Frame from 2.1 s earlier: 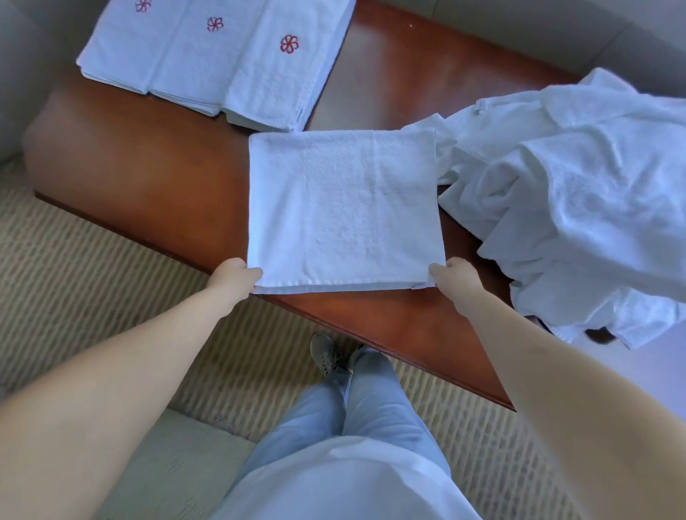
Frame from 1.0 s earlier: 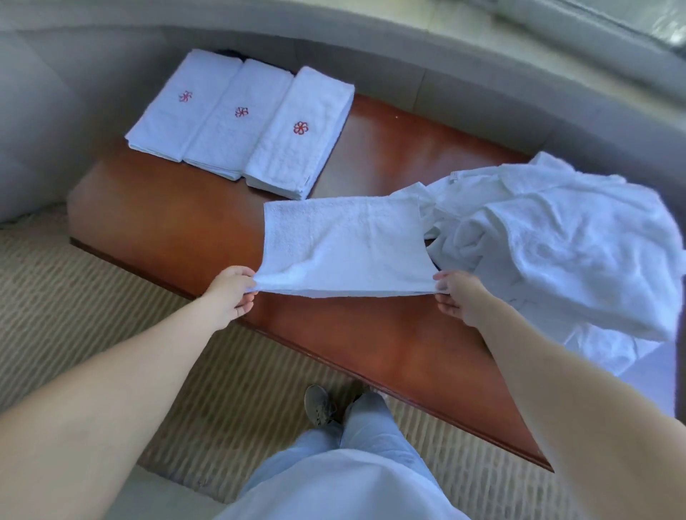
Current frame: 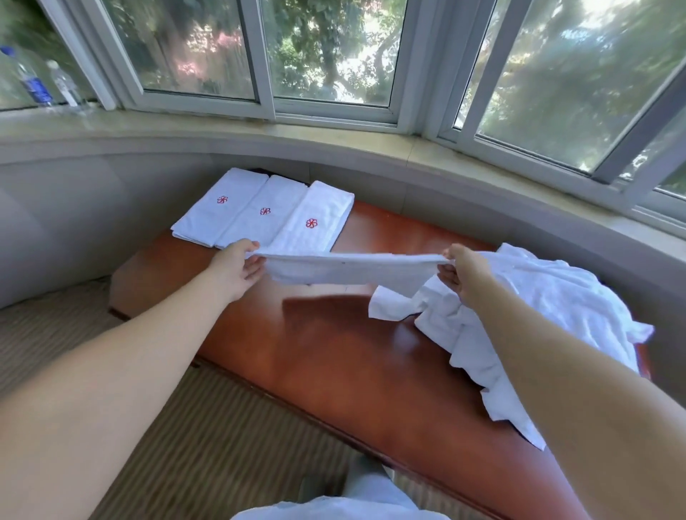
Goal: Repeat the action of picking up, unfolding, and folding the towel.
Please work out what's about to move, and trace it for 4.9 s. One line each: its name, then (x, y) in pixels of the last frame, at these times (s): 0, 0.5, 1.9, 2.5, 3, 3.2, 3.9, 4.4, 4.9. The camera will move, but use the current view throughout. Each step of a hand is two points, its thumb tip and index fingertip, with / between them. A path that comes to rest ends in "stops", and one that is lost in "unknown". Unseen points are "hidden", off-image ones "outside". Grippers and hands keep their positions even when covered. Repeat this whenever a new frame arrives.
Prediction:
white towel with red flower: (348, 269) (340, 372) (340, 344) (341, 345) (341, 345) (341, 345) (346, 342) (353, 346) (343, 335)
left hand: (259, 247)/(260, 245) (255, 423)/(262, 411) (273, 316)/(275, 317) (331, 353)/(329, 331) (316, 352)/(311, 328) (321, 347)/(315, 325) (397, 323)/(401, 305) (395, 316)/(409, 315) (378, 302)/(389, 297)
right hand: (444, 257)/(442, 257) (442, 429)/(435, 425) (407, 318)/(403, 324) (354, 354)/(356, 334) (379, 353)/(384, 332) (381, 350)/(386, 329) (412, 357)/(420, 359) (412, 359)/(410, 361) (407, 347)/(407, 341)

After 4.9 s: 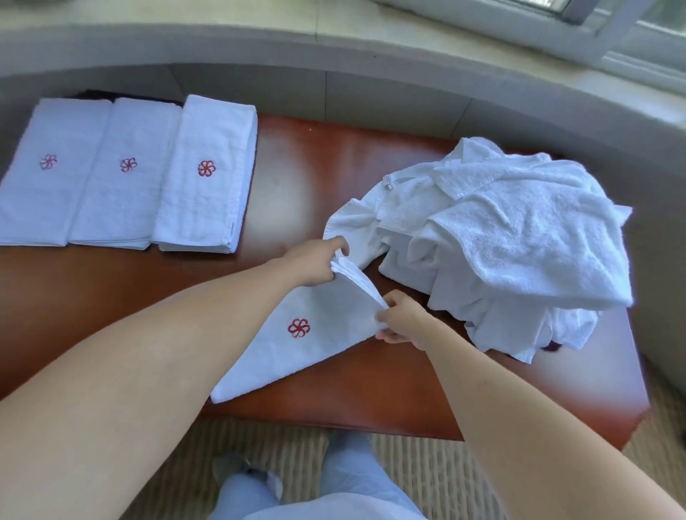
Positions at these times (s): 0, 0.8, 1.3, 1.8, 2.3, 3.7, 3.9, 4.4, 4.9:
white towel with red flower: (297, 327) outside outside outside (33, 120) (131, 166) stops
left hand: (330, 270)/(343, 258) outside outside outside outside/(5, 45) (106, 105)/(115, 101) (109, 120)/(117, 105) (78, 211)/(104, 184) (46, 246)/(76, 229)
right hand: (381, 317)/(378, 308) (10, 226)/outside outside outside (75, 44)/(78, 39) (180, 108)/(182, 104) (151, 127)/(156, 108) (127, 213)/(128, 189) (95, 262)/(111, 240)

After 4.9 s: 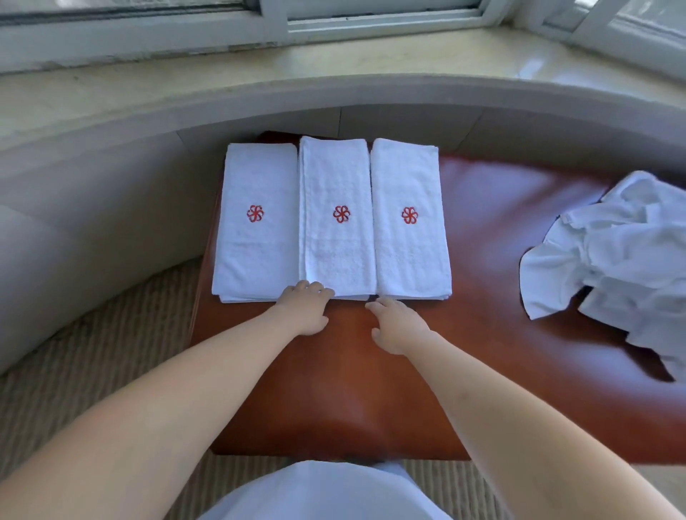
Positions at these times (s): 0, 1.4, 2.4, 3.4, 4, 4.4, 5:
white towel with purple flower: (654, 247) (654, 247) (650, 259) outside (684, 221) (592, 262) (561, 280)
left hand: (321, 314)/(329, 290) outside outside outside outside outside outside
right hand: (376, 328)/(369, 301) outside outside outside outside outside outside

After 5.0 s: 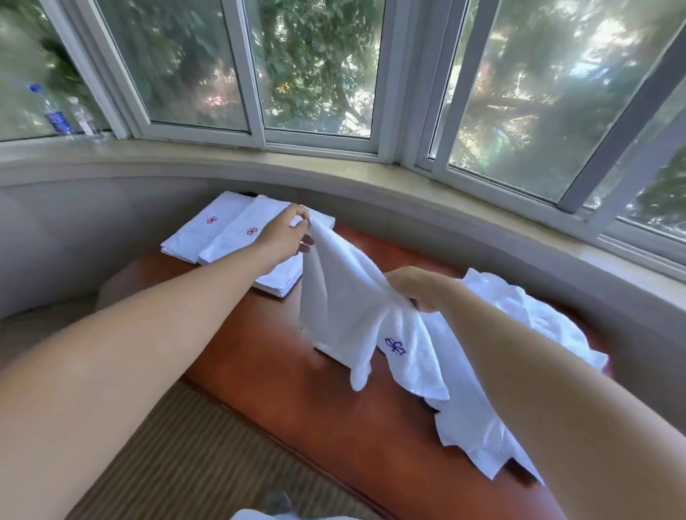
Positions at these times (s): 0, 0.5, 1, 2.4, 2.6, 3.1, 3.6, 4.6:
white towel with purple flower: (359, 306) (322, 294) (306, 264) (295, 352) (298, 353) (298, 350) (303, 274) (306, 262)
left hand: (304, 220)/(310, 223) (323, 204)/(318, 210) (310, 183)/(294, 178) (255, 324)/(253, 324) (259, 327)/(257, 327) (254, 325)/(252, 324) (242, 239)/(240, 234) (235, 210)/(218, 212)
right hand: (379, 295)/(379, 303) (371, 317)/(373, 323) (316, 305)/(324, 297) (343, 367)/(344, 368) (342, 360)/(343, 361) (335, 347)/(341, 349) (386, 242)/(382, 240) (409, 228)/(408, 242)

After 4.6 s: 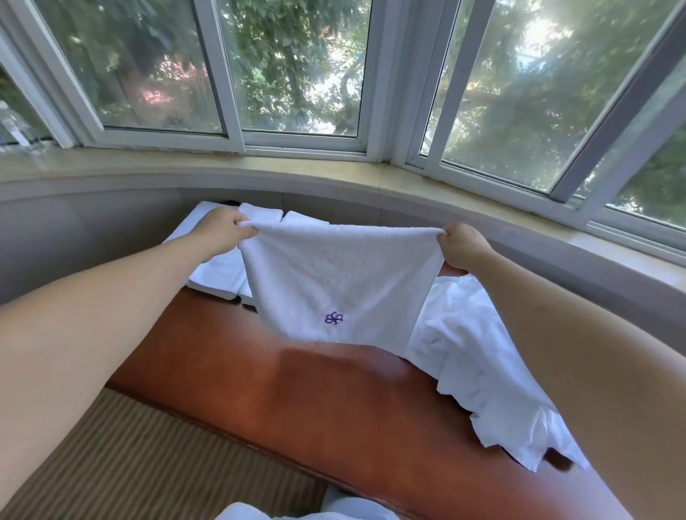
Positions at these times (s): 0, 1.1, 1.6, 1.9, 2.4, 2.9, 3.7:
white towel with purple flower: (341, 282) (339, 366) (343, 366) (343, 366) (348, 363) stops
left hand: (253, 231)/(236, 236) (273, 366)/(270, 356) (268, 418)/(259, 420) (270, 416)/(269, 416) (276, 413)/(277, 414) (281, 450)/(280, 453) (282, 436)/(274, 445)
right hand: (448, 237)/(448, 251) (388, 367)/(389, 351) (416, 419)/(422, 408) (414, 414)/(420, 412) (442, 395)/(434, 392) (434, 420)/(436, 422) (433, 416)/(436, 422)

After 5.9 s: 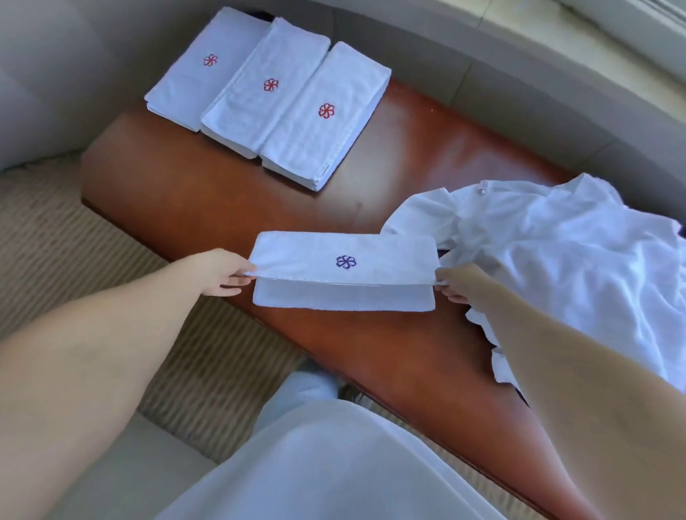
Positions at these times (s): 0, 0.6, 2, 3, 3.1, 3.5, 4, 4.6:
left hand: (254, 271)/(252, 271) (248, 304)/(250, 305) (266, 247)/(259, 237) (316, 276)/(316, 249) (315, 277)/(314, 249) (337, 273)/(334, 253) (400, 254)/(414, 238) (391, 247)/(397, 240)
right hand: (438, 278)/(440, 276) (435, 308)/(433, 306) (416, 275)/(429, 263) (391, 278)/(398, 253) (388, 278)/(395, 254) (393, 288)/(393, 264) (419, 297)/(427, 290) (414, 291)/(421, 288)

